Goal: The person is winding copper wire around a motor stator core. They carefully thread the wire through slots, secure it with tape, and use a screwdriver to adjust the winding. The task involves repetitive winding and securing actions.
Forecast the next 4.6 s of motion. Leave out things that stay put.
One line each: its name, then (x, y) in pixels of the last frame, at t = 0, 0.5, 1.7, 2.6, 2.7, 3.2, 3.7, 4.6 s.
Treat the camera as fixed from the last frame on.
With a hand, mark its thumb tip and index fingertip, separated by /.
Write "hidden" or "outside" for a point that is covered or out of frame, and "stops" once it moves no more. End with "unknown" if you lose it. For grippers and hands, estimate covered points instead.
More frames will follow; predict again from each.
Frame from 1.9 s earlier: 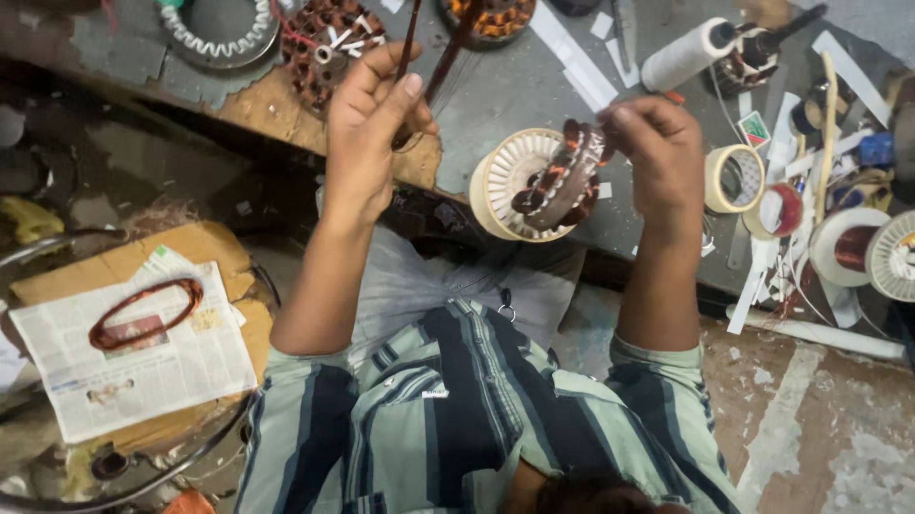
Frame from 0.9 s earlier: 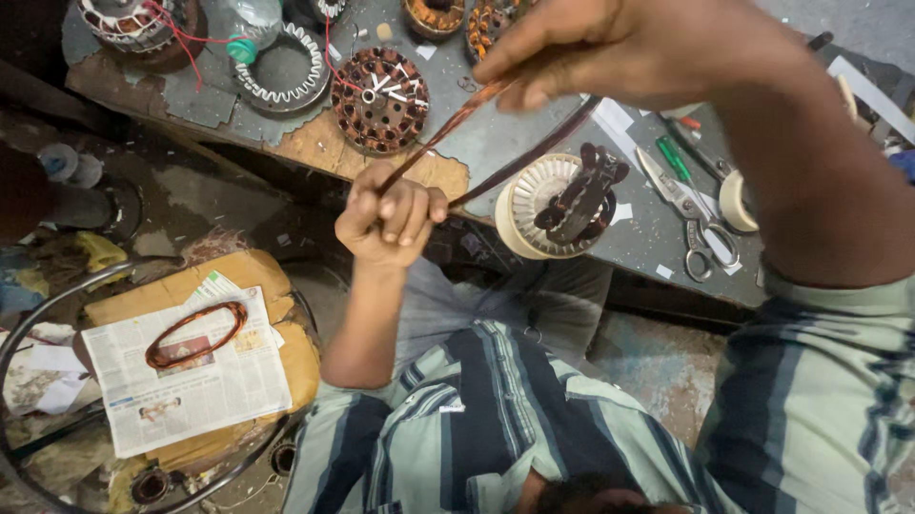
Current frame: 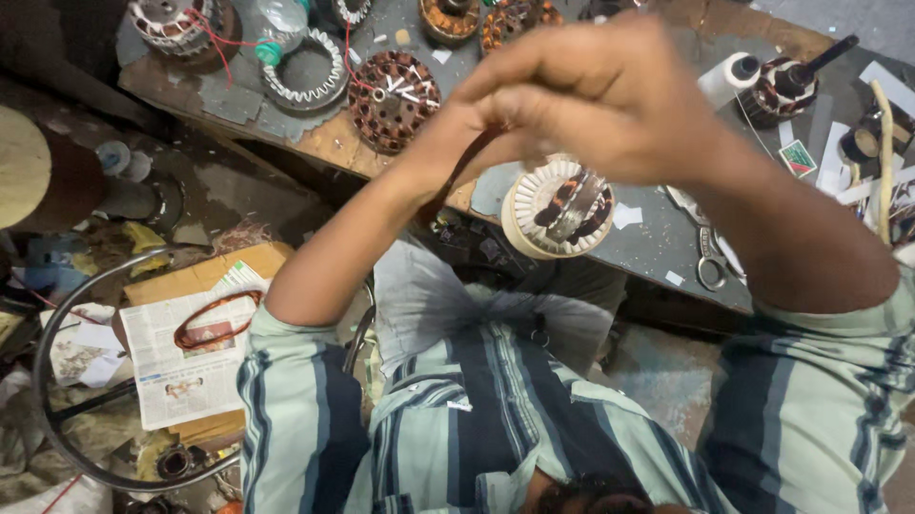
long copper wire coil: (492, 131) (489, 127) (464, 98) (461, 116) (462, 119) (395, 163) (436, 167) (545, 204)
copper-wound stator core: (575, 204) (575, 204) (575, 204) (575, 204) (575, 204) (575, 204) (590, 182) (594, 181)
left hand: (533, 158)/(536, 142) (393, 242)/(404, 242) (519, 153)/(531, 132) (557, 159)/(543, 61) (562, 155)/(557, 65) (476, 183)/(480, 133) (468, 211)/(504, 169) (480, 215)/(491, 199)
right hand: (513, 109)/(491, 93) (597, 32)/(594, 54) (579, 36)/(560, 44) (615, 43)/(573, 67) (624, 40)/(578, 63) (593, 229)/(599, 215) (532, 236)/(542, 221) (532, 238)/(538, 223)

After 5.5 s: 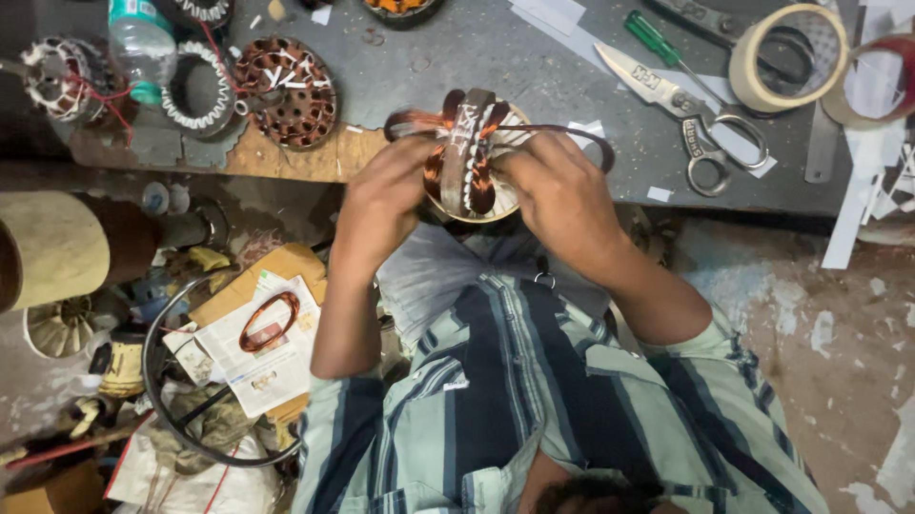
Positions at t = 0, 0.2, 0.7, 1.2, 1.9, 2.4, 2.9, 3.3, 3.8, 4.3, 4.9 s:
long copper wire coil: (503, 134) (508, 134) (523, 141) (529, 155) (532, 167) (530, 174) (534, 165) (528, 181) stops
copper-wound stator core: (469, 151) (471, 150) (494, 145) (506, 143) (498, 145) (498, 145) (482, 151) (494, 149) stops
left hand: (410, 197)/(417, 182) (457, 232)/(389, 139) (397, 128)/(385, 88) (442, 119)/(458, 98) (459, 138)/(454, 112) (459, 132)/(457, 114) (458, 156)/(452, 126) (462, 156)/(463, 134) (467, 150)/(460, 137) (464, 154)/(459, 133) (468, 149)/(462, 122)
right hand: (514, 180)/(504, 166) (512, 180)/(505, 168) (539, 195)/(519, 179) (528, 146)/(536, 124) (538, 139)/(527, 122) (527, 140)/(527, 125) (548, 148)/(548, 125) (519, 152)/(521, 135) (519, 155)/(522, 136) (517, 150)/(524, 138) (515, 147)/(522, 133)

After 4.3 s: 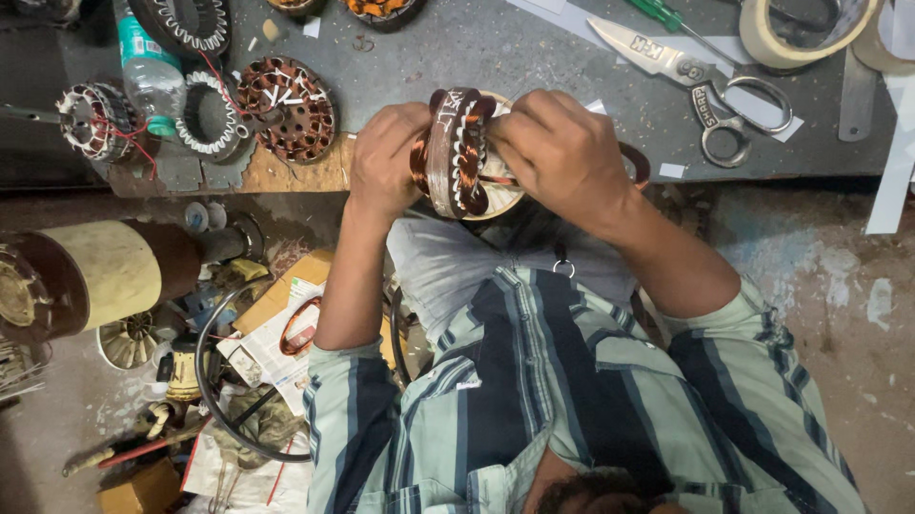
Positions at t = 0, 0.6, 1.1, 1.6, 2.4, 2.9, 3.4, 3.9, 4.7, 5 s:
long copper wire coil: (512, 171) (511, 170) (505, 171) (550, 142) (536, 162) (583, 157) (637, 146) (615, 155) (553, 169) (566, 114)
copper-wound stator core: (453, 153) (452, 152) (451, 153) (452, 146) (492, 145) (533, 152) (571, 136) (536, 128) (499, 122) (487, 121)
left hand: (444, 150)/(434, 130) (449, 144)/(438, 117) (442, 139)/(435, 117) (424, 138)/(428, 105) (421, 190)/(447, 176) (442, 191)/(451, 188) (457, 169)/(451, 183) (430, 167)/(431, 175) (428, 144)/(461, 136) (500, 203)/(388, 96)
right hand: (493, 142)/(497, 128) (492, 139)/(495, 123) (492, 137)/(496, 127) (640, 140)/(635, 115) (550, 124)/(545, 95) (602, 112)/(606, 96) (728, 93)/(723, 84) (869, 108)/(784, 146) (546, 98)/(528, 85) (547, 145)/(529, 122)

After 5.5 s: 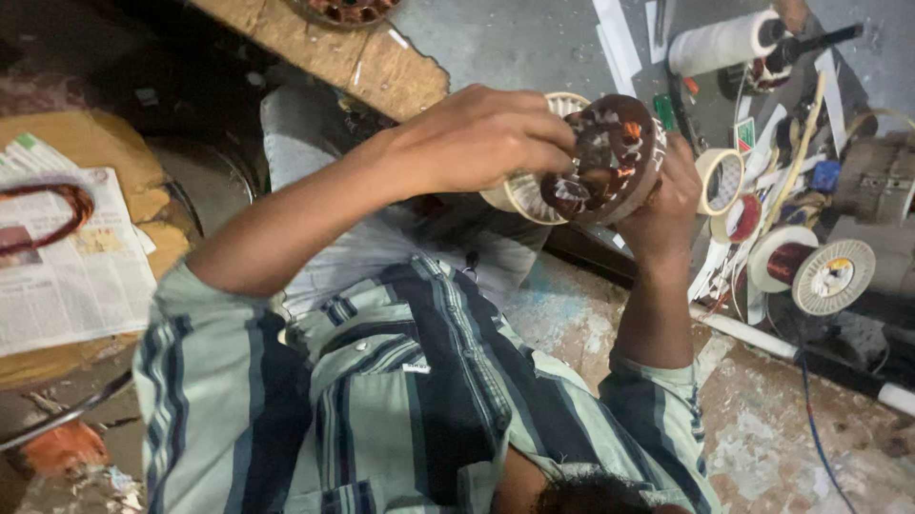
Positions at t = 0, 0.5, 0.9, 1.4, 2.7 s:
copper-wound stator core: (605, 161) (601, 164) (599, 170) (599, 169) (553, 139)
left hand: (534, 151)/(567, 159) (549, 156)/(539, 150) (548, 159)/(537, 151) (565, 134)/(603, 103) (544, 212)/(556, 97)
right hand: (585, 167)/(609, 150) (620, 167)/(629, 144) (575, 172)/(610, 156) (574, 181)/(606, 157) (588, 187)/(577, 139)

